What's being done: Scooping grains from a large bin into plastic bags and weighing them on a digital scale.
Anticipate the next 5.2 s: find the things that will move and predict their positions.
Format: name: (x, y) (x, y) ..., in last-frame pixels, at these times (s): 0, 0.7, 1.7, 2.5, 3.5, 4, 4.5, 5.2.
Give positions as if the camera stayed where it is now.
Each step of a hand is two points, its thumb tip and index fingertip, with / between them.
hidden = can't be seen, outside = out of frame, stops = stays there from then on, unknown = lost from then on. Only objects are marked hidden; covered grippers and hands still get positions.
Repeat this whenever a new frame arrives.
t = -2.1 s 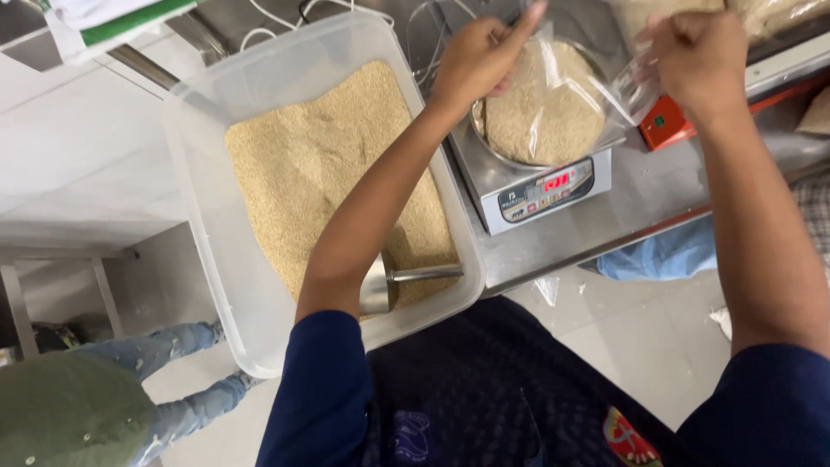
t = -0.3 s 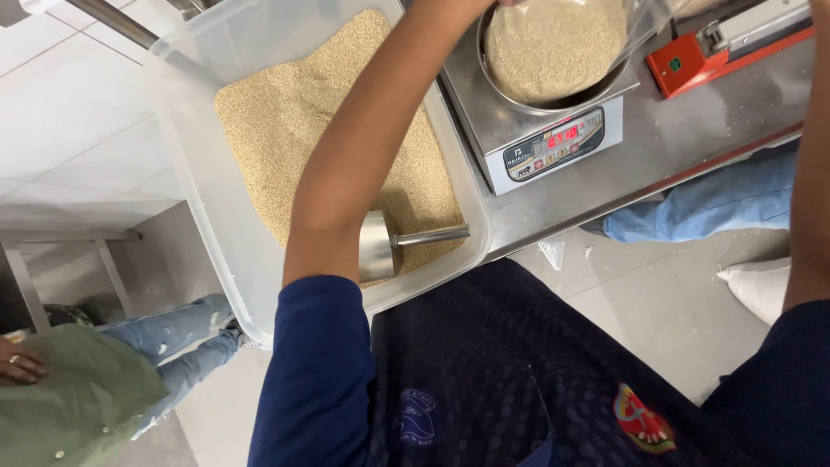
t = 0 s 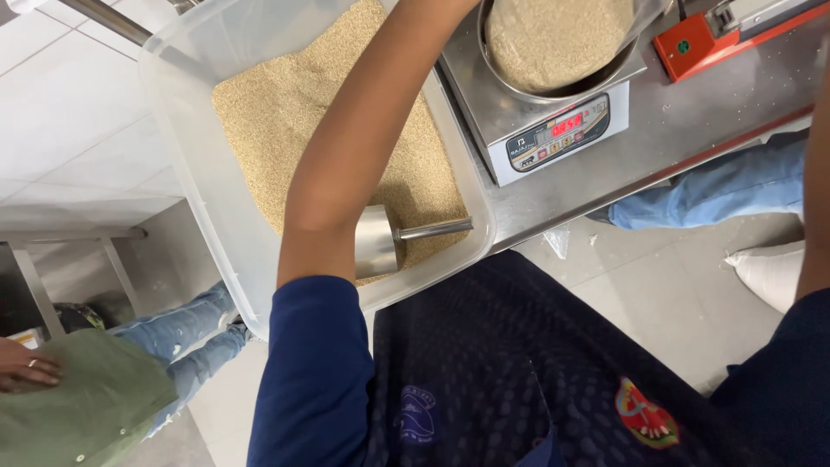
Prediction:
metal grain scoop: (372, 241) (372, 241) (372, 241) (342, 251) (317, 148) (334, 155) (356, 134) (599, 56)

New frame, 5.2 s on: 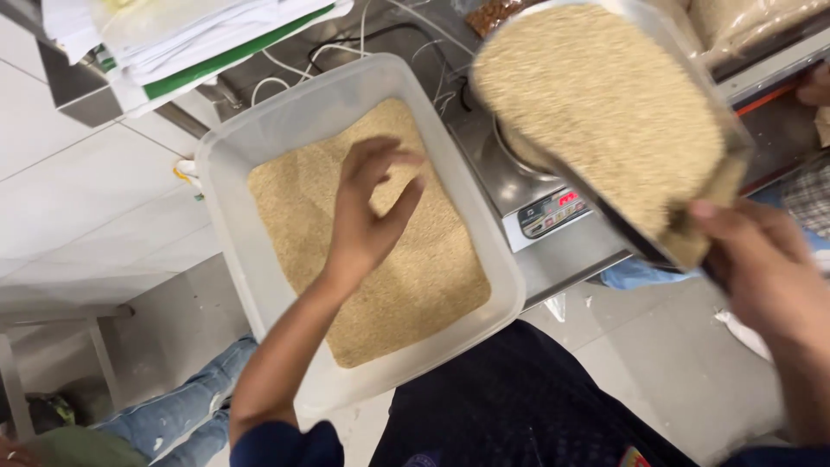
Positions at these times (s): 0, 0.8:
metal grain scoop: (616, 136) (732, 106)
clear plastic bag of grain: (525, 145) (565, 119)
left hand: (420, 182)/(418, 161) (541, 59)/(558, 25)
right hand: (697, 205)/(676, 217) (805, 167)/(771, 196)

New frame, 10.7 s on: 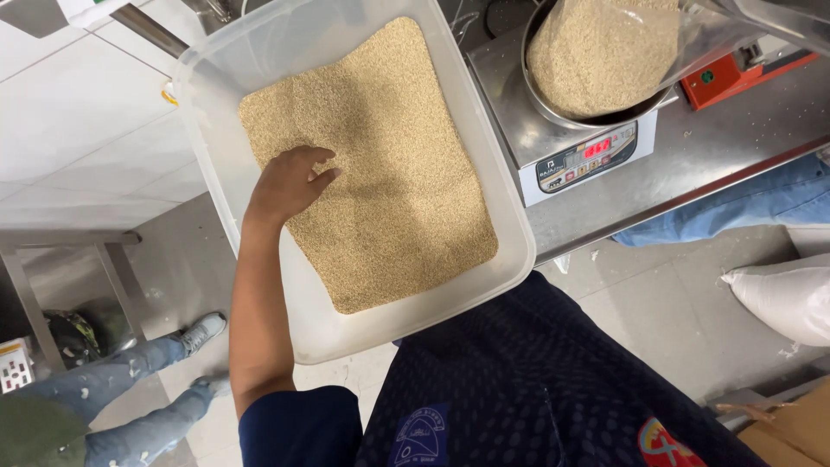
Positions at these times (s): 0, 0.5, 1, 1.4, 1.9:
metal grain scoop: hidden hidden (482, 130) (352, 115) (369, 101)
left hand: (339, 172)/(332, 157) (341, 171)/(336, 157) (291, 164)/(271, 136) (380, 287)/(373, 273) (382, 279)/(375, 275)

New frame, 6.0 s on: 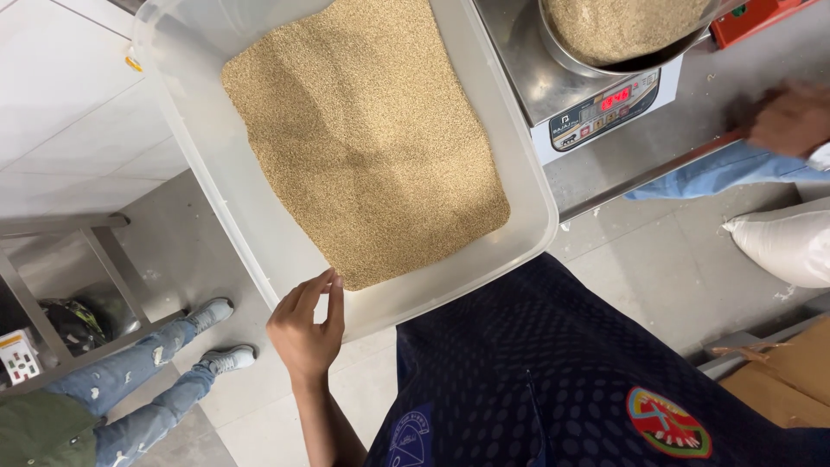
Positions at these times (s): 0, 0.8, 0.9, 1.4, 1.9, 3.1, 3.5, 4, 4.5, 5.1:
metal grain scoop: hidden hidden hidden outside hidden (577, 78) (492, 121) (445, 177) (456, 190) (456, 190)
clear plastic bag of grain: (622, 26) (622, 26) (622, 26) (622, 26) (622, 26) (622, 26) (622, 26) (622, 26) outside outside
left hand: (336, 279)/(332, 273) (335, 275)/(331, 269) (334, 273)/(330, 268) (324, 291)/(296, 256) (338, 280)/(244, 240) (368, 234)/(357, 224) (381, 243)/(363, 225) (384, 260)/(375, 236) (368, 232)/(358, 214) (362, 225)/(346, 216)
right hand: outside/(789, 127) (710, 121)/(680, 170) (708, 131)/(676, 166) (694, 161)/(661, 172) (693, 157)/(657, 171) (715, 165)/(698, 107) (509, 194)/(576, 156) (480, 229)/(503, 179) unknown

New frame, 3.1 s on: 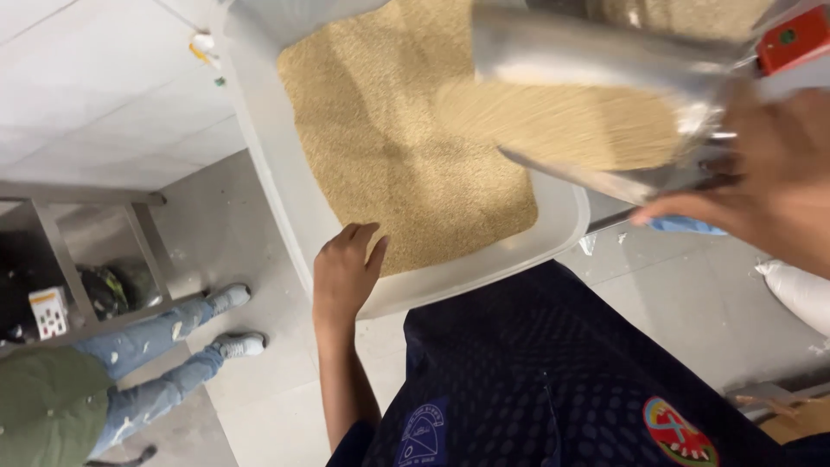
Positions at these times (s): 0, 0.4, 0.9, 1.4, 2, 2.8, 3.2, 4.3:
metal grain scoop: (607, 106) (515, 141) (464, 191) (473, 204) stops
clear plastic bag of grain: (694, 16) (694, 16) (694, 16) (701, 12) (706, 9) outside stops
left hand: (383, 237)/(373, 227) (394, 248)/(379, 228) (396, 264)/(389, 240) (384, 235)/(376, 217) (379, 228)/(364, 218) (383, 231)/(367, 217) (382, 230)/(366, 215) (390, 230)/(370, 220)
right hand: (741, 208)/(728, 148) (524, 214)/(596, 184) (492, 245)/(521, 199) unknown

